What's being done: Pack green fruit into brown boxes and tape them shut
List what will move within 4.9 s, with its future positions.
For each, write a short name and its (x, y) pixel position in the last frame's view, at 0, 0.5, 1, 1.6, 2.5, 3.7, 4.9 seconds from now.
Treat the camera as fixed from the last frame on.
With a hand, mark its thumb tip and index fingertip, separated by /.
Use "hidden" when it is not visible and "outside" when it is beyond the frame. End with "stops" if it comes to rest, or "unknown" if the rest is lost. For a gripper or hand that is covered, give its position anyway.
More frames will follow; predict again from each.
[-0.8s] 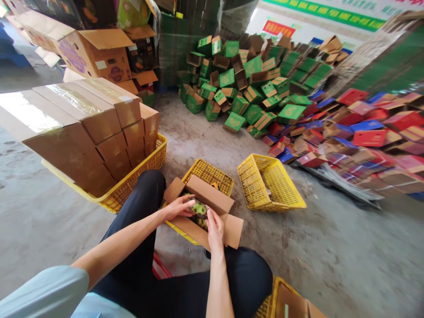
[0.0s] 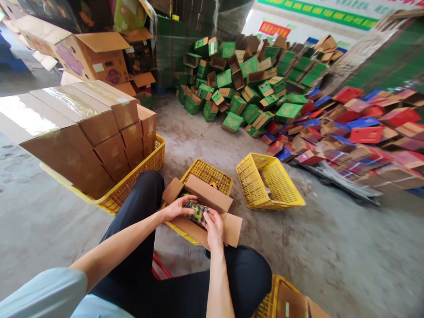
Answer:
left hand: (194, 213)/(197, 197) (193, 203)/(191, 204) (193, 200)/(188, 204) (196, 211)/(198, 206) (195, 206)/(197, 206) (194, 205)/(197, 206) (190, 202)/(187, 188)
right hand: (205, 211)/(206, 208) (207, 210)/(207, 208) (211, 210)/(213, 210) (208, 211)/(210, 206) (205, 210)/(202, 206) (202, 211)/(200, 208) (202, 227)/(202, 224)

